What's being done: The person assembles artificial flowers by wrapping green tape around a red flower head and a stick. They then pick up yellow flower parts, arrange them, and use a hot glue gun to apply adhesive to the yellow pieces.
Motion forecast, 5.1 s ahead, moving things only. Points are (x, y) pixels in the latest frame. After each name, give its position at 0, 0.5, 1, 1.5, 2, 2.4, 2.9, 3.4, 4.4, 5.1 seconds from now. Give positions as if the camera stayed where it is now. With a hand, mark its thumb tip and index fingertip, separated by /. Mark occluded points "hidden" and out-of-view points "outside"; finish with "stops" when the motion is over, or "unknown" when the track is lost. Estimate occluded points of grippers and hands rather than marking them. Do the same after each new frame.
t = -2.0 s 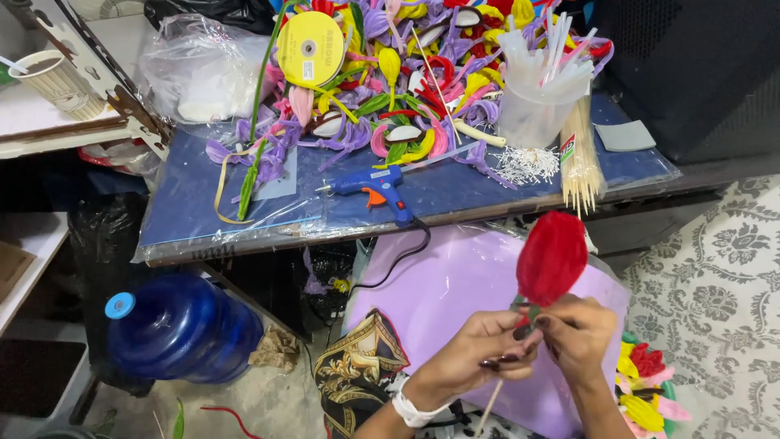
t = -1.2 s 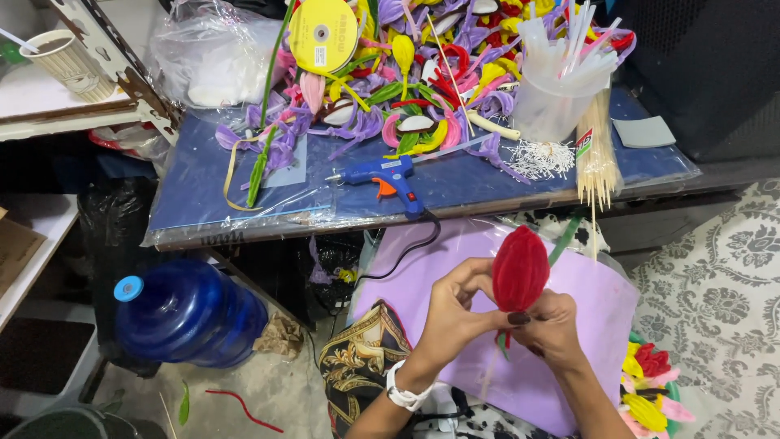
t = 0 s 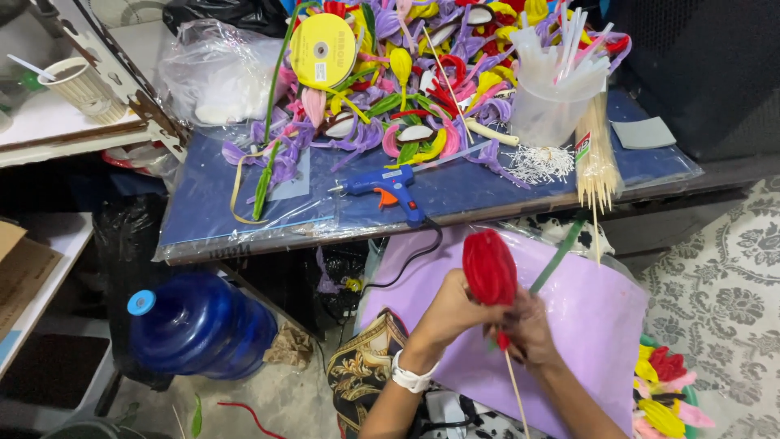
red flower on a wooden stick: (491, 278) (491, 269) (512, 274) (482, 261) (496, 271) (477, 258) (478, 261) (478, 249) (464, 274) (482, 249)
left hand: (511, 313)/(506, 308) (508, 292)/(489, 263) (520, 317)/(519, 270) (500, 290)/(477, 250) (499, 310)/(501, 278) (500, 289)/(488, 265) (490, 294)/(481, 260) (497, 287)/(494, 259) (499, 296)/(498, 283) (496, 290)/(488, 252)
right hand: (494, 321)/(488, 304) (505, 303)/(512, 311) (522, 317)/(523, 333) (494, 300)/(499, 300) (498, 318)/(493, 329) (500, 292)/(501, 293) (495, 305)/(487, 311) (499, 291)/(500, 292) (493, 308)/(503, 314) (489, 309)/(495, 318)

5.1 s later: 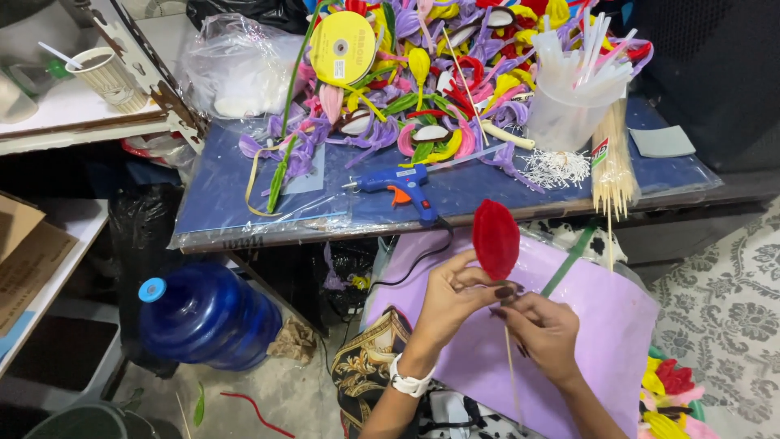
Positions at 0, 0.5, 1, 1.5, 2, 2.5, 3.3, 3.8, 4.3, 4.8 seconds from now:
red flower on a wooden stick: (496, 250) (490, 256) (491, 252) (507, 248) (488, 257) (495, 237) (487, 235) (483, 224) (517, 235) (474, 214)
green floral tape strip: (564, 266) (555, 278) (561, 268) (564, 267) (560, 271) (561, 265) (559, 270) (570, 263) (568, 268) (569, 293)
left hand: (508, 291)/(501, 254) (502, 299)/(509, 266) (506, 299)/(499, 270) (509, 292)/(491, 260) (506, 306)/(496, 263) (493, 277)/(494, 250) (500, 285)/(505, 294) (496, 290)/(498, 303) (508, 312)/(518, 318) (490, 285)/(498, 292)
right hand: (499, 310)/(505, 320) (509, 316)/(516, 329) (503, 321)/(497, 326) (495, 304)/(502, 300) (501, 330)/(493, 336) (493, 311)/(484, 309) (510, 303)/(538, 295) (523, 313)/(540, 312) (539, 328)/(553, 307) (652, 385)/(596, 394)

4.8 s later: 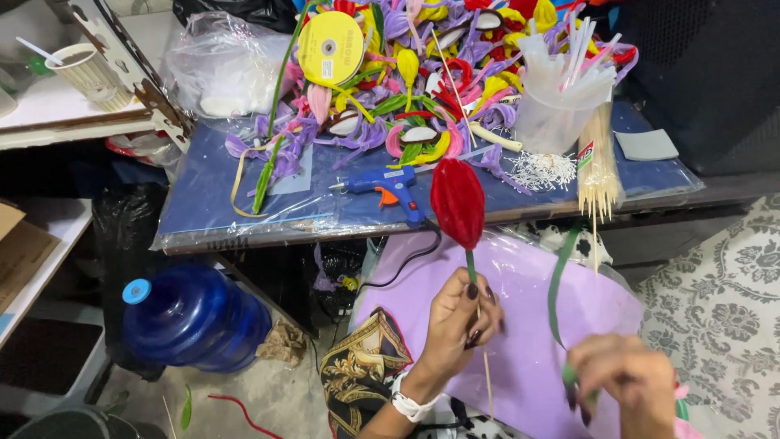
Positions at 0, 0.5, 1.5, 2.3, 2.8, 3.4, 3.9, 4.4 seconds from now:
red flower on a wooden stick: (461, 217) (460, 214) (505, 207) (501, 204) (531, 183) (506, 210) (519, 205) (558, 218)
green floral tape strip: (552, 296) (587, 316) stops
left hand: (475, 288)/(484, 295) (477, 293)/(483, 304) (495, 281)/(496, 295) (508, 269)/(480, 293) (478, 269)/(525, 285) (483, 285)/(508, 315) (496, 300)/(510, 312) (509, 309)/(510, 302)
right hand: (632, 389)/(578, 397) (542, 380)/(526, 377) (482, 348)/(469, 345) (481, 335)/(478, 342) (507, 366)/(498, 372) (502, 378)/(499, 398) (504, 376)/(503, 399) (498, 352)/(485, 363)

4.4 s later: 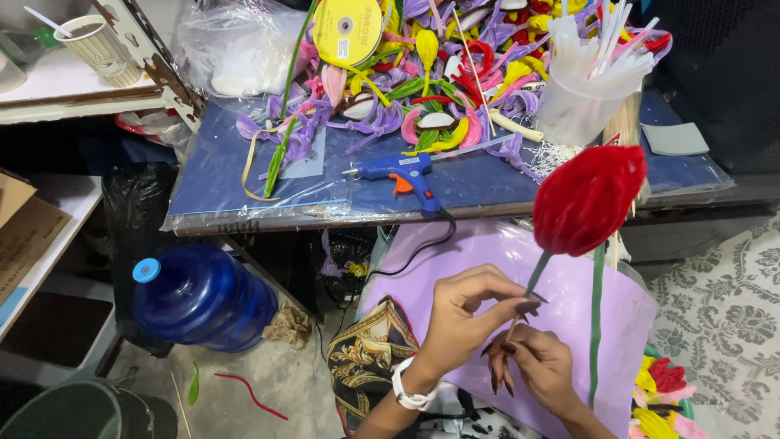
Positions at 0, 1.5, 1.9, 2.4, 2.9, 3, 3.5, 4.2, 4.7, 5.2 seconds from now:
red flower on a wooden stick: (583, 210) outside outside outside (672, 389) (672, 389) (672, 389) (672, 389) (672, 389) hidden
left hand: (527, 302)/(529, 295) outside outside outside outside outside (582, 387)/(597, 398) (578, 304)/(594, 327) (524, 349)/(471, 351) (283, 301)/(256, 303)
right hand: (510, 345)/(497, 355) outside outside (750, 405)/outside (703, 403)/(716, 396) (700, 403)/(705, 395) (684, 351)/(670, 334) (442, 385)/(411, 362) (588, 262)/(590, 265) (732, 430)/(728, 426)

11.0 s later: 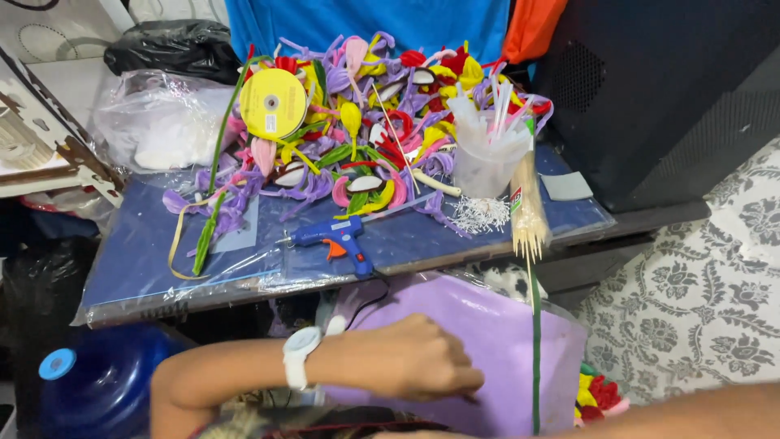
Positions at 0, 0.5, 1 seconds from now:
left hand: (461, 386)/(455, 380) (233, 349)/(260, 345) (374, 299)/(382, 299)

